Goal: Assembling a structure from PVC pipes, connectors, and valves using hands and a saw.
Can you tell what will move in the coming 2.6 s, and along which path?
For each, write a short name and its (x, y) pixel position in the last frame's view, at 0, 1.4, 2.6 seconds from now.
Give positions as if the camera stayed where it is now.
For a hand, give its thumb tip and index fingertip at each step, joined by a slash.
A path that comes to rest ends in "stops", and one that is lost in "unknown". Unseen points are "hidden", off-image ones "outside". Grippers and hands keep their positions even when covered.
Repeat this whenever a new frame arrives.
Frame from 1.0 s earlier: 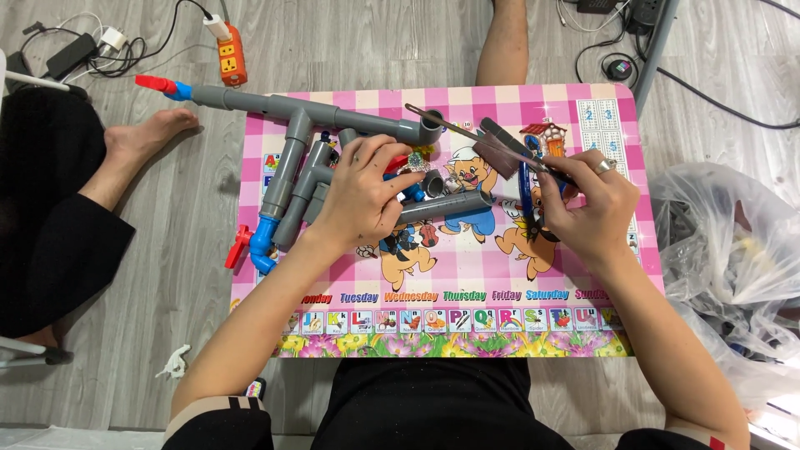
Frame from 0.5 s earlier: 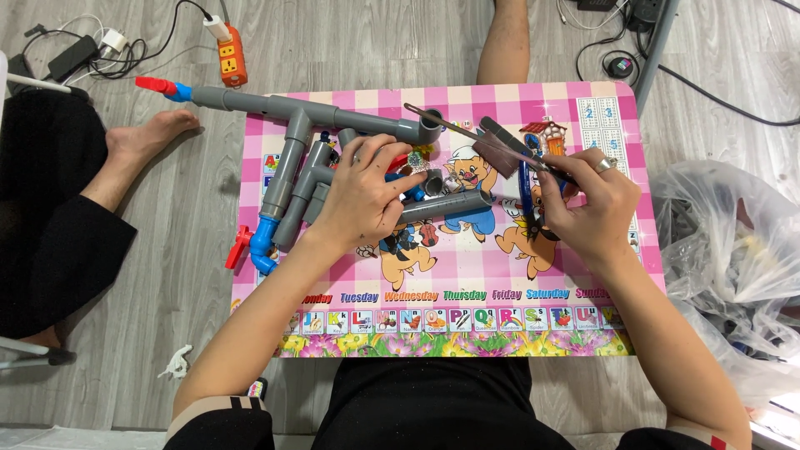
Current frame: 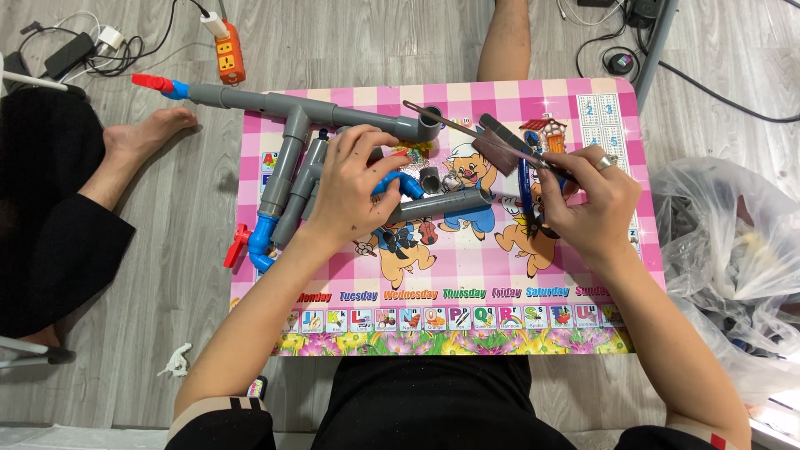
left hand: (395, 179)/(410, 164) (423, 114)/(426, 112) (401, 184)/(402, 172)

